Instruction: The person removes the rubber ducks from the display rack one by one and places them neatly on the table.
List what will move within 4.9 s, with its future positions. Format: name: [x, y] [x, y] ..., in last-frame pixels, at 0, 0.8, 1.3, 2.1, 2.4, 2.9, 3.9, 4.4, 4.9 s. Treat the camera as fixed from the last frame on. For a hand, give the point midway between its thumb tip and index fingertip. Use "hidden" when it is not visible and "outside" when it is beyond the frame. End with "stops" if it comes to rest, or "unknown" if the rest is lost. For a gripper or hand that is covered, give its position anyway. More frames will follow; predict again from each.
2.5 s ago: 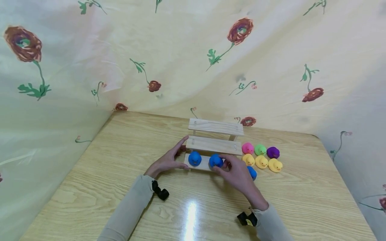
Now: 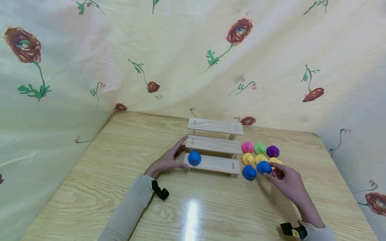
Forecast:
right hand: [271, 169] [272, 174] [271, 175] [273, 172] [273, 169] [257, 161] [222, 157] [210, 157] [201, 158]

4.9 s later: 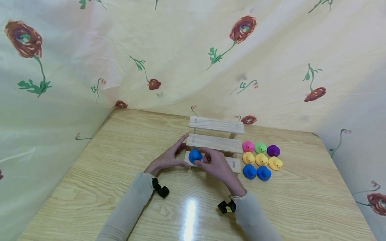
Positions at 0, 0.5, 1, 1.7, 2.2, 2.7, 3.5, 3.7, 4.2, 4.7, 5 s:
blue rubber duck: [195, 157] [195, 156] [195, 156] [203, 158] [214, 159] [227, 160] [256, 162] [263, 162] [276, 165] [280, 169] [282, 170]
right hand: [202, 156] [200, 158] [201, 158] [208, 160] [218, 161] [234, 162] [263, 163] [270, 163] [284, 166] [287, 170] [289, 172]

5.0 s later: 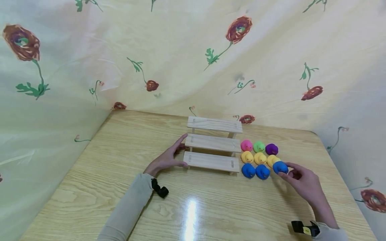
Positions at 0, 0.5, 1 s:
blue rubber duck: [280, 168] [279, 170] [276, 175]

